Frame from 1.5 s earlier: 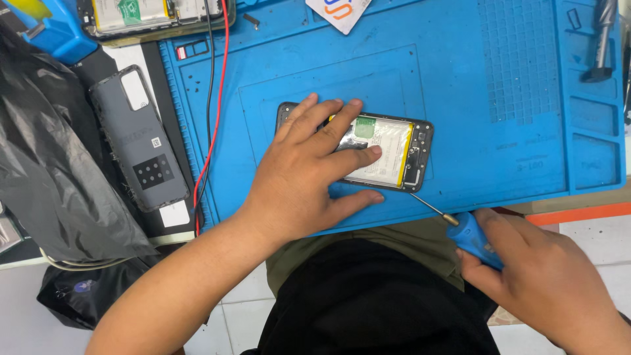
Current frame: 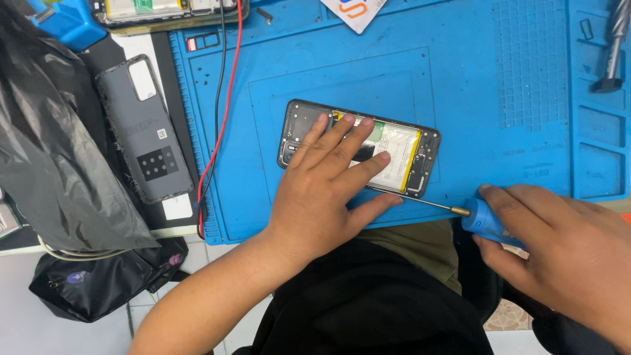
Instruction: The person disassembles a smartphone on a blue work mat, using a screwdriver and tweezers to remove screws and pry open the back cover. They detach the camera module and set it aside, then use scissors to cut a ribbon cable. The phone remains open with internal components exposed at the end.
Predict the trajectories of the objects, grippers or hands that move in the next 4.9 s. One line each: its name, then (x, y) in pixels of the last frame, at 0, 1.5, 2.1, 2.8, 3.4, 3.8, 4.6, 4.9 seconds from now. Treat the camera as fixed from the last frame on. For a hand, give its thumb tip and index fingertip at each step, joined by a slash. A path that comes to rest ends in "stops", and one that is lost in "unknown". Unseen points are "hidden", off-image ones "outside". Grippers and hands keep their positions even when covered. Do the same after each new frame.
blue electric glue remover tool: (498, 227) (498, 230) (507, 230) (496, 230) (484, 226) (484, 226) (482, 226) (476, 226)
left hand: (398, 201)/(384, 158) (398, 203)/(386, 155) (397, 203)/(385, 155) (397, 202)/(383, 156) (397, 203)/(378, 151) (396, 204)/(380, 151) (395, 204)/(379, 151) (385, 201)/(369, 130)
right hand: (483, 242)/(487, 195) (483, 246)/(486, 193) (491, 243)/(495, 190) (478, 242)/(485, 191) (468, 240)/(470, 193) (468, 239)/(472, 193) (467, 241)/(469, 194) (464, 242)/(464, 194)

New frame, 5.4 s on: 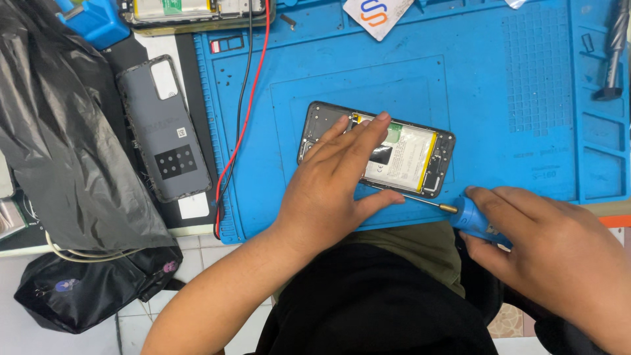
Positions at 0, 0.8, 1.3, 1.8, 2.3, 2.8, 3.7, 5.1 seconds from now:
opened smartphone with exposed battery: (377, 150) (377, 150) (376, 150) (377, 150) (376, 150) (376, 149) (377, 148) (362, 165)
blue electric glue remover tool: (486, 225) (477, 224) (477, 224) (471, 222) (482, 224) (570, 245) (519, 298) (454, 278)
left hand: (402, 203)/(384, 114) (401, 199)/(387, 116) (401, 201)/(386, 117) (400, 202)/(387, 118) (399, 201)/(383, 116) (415, 214)/(411, 166) (435, 203)/(433, 121) (431, 218)/(440, 174)
right hand: (471, 240)/(472, 195) (465, 238)/(468, 192) (464, 240)/(464, 193) (460, 237)/(460, 192) (469, 240)/(467, 193) (545, 258)/(548, 213) (511, 293)/(490, 266) (439, 265)/(424, 226)

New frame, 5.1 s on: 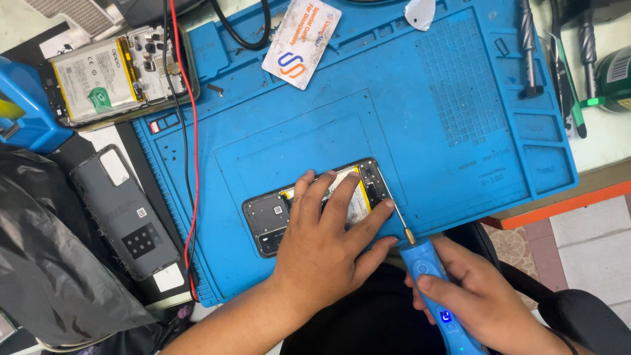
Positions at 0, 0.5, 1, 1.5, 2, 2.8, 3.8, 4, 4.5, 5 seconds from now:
blue electric glue remover tool: (436, 291) (444, 291) (499, 255) (519, 240) (533, 221) (516, 275) (428, 168) (425, 171) (426, 173) (429, 175)
left hand: (392, 245)/(389, 203) (389, 237)/(391, 201) (411, 245)/(397, 193) (410, 243)/(399, 189) (407, 244)/(390, 196) (278, 269)/(203, 204) (300, 252)/(219, 217) (300, 251)/(221, 217) (300, 250)/(220, 217) (295, 253)/(190, 230)
right hand: (418, 281)/(400, 241) (430, 276)/(418, 256) (469, 252)/(468, 242) (482, 239)/(493, 233) (486, 226)/(485, 206) (516, 301)/(494, 249) (416, 186)/(402, 145) (416, 188)/(402, 147) (419, 190)/(402, 150) (422, 202)/(398, 156)

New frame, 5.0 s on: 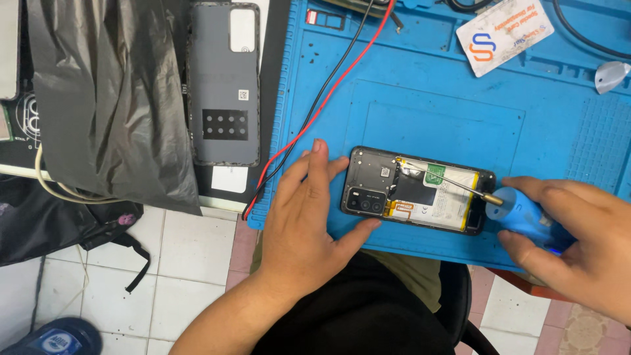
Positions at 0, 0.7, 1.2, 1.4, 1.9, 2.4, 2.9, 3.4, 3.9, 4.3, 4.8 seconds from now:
blue electric glue remover tool: (527, 217) outside outside outside outside stops
gray spiral-handled precision screwdriver: outside outside outside outside outside outside outside (584, 217) (547, 259) (515, 248) (498, 261)
left hand: (374, 221)/(317, 142) (357, 216)/(319, 146) (361, 217)/(320, 144) (362, 219)/(326, 146) (360, 220)/(321, 148) (343, 232)/(329, 166) (372, 326)/(389, 314) (450, 236)/(451, 209) (503, 264)/(513, 247) (469, 250)/(465, 239) (465, 273)/(488, 241)
right hand: (506, 236)/(506, 185) outside unknown

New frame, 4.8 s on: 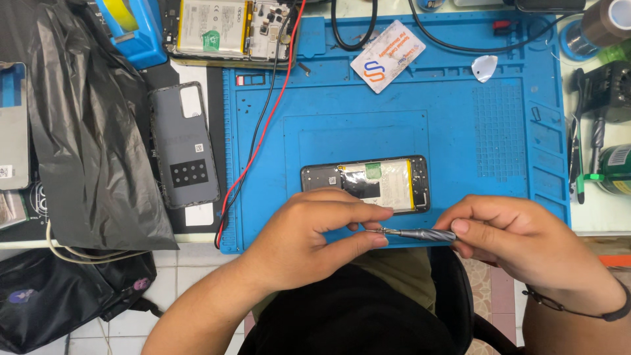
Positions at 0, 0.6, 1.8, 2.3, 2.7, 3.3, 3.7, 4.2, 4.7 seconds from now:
gray spiral-handled precision screwdriver: (426, 235) (433, 231) (489, 152) (369, 158) (354, 159) (332, 162) (356, 162) (383, 162) (390, 171)
left hand: (380, 246)/(391, 216) (378, 233)/(377, 226) (348, 149)/(327, 126) (340, 231)/(294, 145) (340, 230)/(297, 145) (340, 230)/(295, 144) (340, 228)/(296, 145) (323, 201)/(314, 178) (328, 198)/(319, 187)
right hand: (460, 225)/(443, 230) (459, 222)/(444, 224) (503, 170)/(505, 153) (382, 164)/(386, 153) (367, 163)/(376, 152) (346, 167)/(332, 146) (358, 179)/(349, 151) (394, 165)/(390, 144) (407, 177)/(403, 156)

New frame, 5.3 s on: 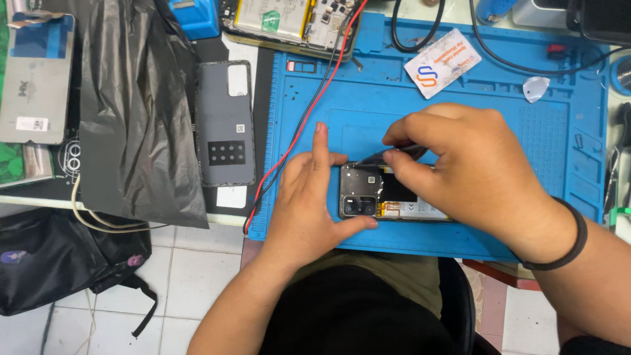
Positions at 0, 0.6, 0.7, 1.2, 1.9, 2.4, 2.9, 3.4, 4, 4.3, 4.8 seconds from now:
opened smartphone with exposed battery: (399, 195) (358, 205) (357, 206) (367, 204) (404, 194) (403, 193) (356, 206) (367, 201) (393, 201) (404, 193) (405, 193)
gray spiral-handled precision screwdriver: (385, 156) hidden hidden hidden (395, 158) (392, 155) hidden hidden (369, 169) (404, 161) (404, 169)
left hand: (374, 229)/(317, 125) (373, 225)/(313, 129) (373, 225)/(308, 127) (370, 225)/(322, 131) (344, 186)/(321, 150) (373, 233)/(319, 130) (370, 224)/(317, 130) (372, 227)/(315, 129) (373, 222)/(322, 133) (355, 198)/(341, 158) (371, 225)/(331, 138)
right hand: (392, 161)/(396, 145) (365, 185)/(364, 162) (370, 190)/(354, 153) (367, 189)/(358, 149) (405, 153)/(406, 155) (403, 150)/(400, 146) (374, 185)/(377, 168) (379, 189)/(351, 153) (386, 179)/(379, 162) (418, 160)/(415, 151) (416, 162)/(421, 162)

